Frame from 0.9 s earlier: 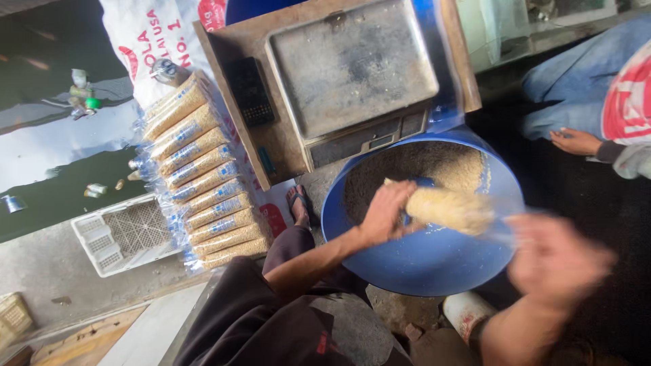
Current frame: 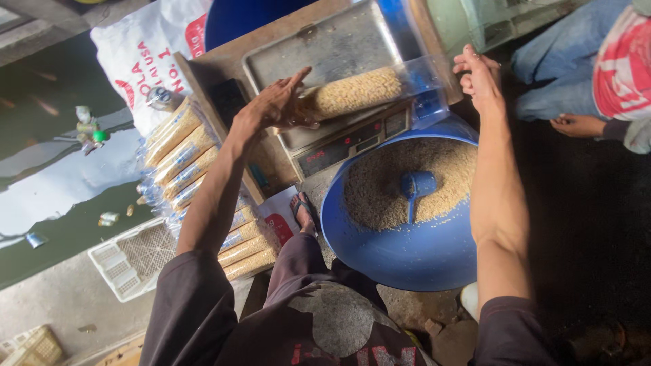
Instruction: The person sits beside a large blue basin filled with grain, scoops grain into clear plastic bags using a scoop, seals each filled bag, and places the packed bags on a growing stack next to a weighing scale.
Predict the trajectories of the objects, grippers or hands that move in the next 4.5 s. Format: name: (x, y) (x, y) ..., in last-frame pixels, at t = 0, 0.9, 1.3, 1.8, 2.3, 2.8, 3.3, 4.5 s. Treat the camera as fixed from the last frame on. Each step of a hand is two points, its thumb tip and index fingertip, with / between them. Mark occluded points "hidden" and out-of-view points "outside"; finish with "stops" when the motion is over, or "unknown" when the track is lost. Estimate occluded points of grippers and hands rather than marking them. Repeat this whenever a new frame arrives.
clear plastic bag of grain: (361, 90) (363, 120) (264, 232) (361, 213) (385, 208) (390, 204) (396, 204) (420, 215)
left hand: (321, 134)/(312, 61) (323, 147)/(310, 108) (283, 213)/(270, 203) (363, 196)/(358, 179) (366, 198)/(371, 178) (369, 198)/(375, 175) (375, 195)/(380, 175) (418, 221)/(409, 195)
right hand: (463, 40)/(452, 57) (512, 168)/(504, 166) (379, 205)/(383, 206) (403, 203)/(393, 202) (429, 208)/(425, 202) (478, 198)/(469, 196) (470, 210)/(457, 207) (450, 198)/(446, 193)

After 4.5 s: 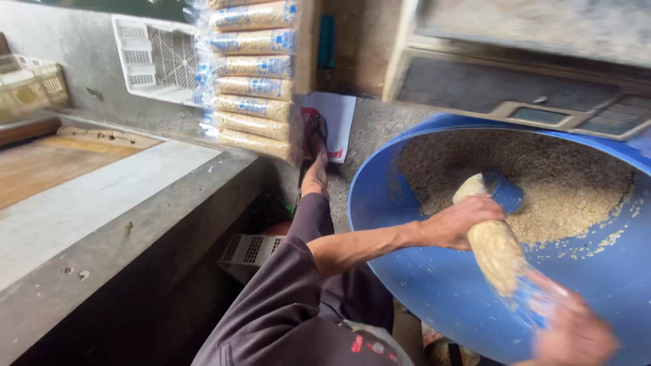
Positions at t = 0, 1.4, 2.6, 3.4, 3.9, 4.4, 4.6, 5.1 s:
clear plastic bag of grain: (499, 254) (242, 141) stops
left hand: (482, 248)/(503, 217) (215, 127)/(211, 116) (249, 172)/(232, 152) (283, 192)/(287, 184) (240, 207)/(272, 195) (235, 222)/(262, 209) (229, 228)/(255, 211) (245, 210)/(270, 208)
right hand: (575, 279)/(568, 263) (277, 143)/(288, 134) (449, 260)/(463, 236) (349, 196)/(377, 199) (374, 45)/outside outside outside outside

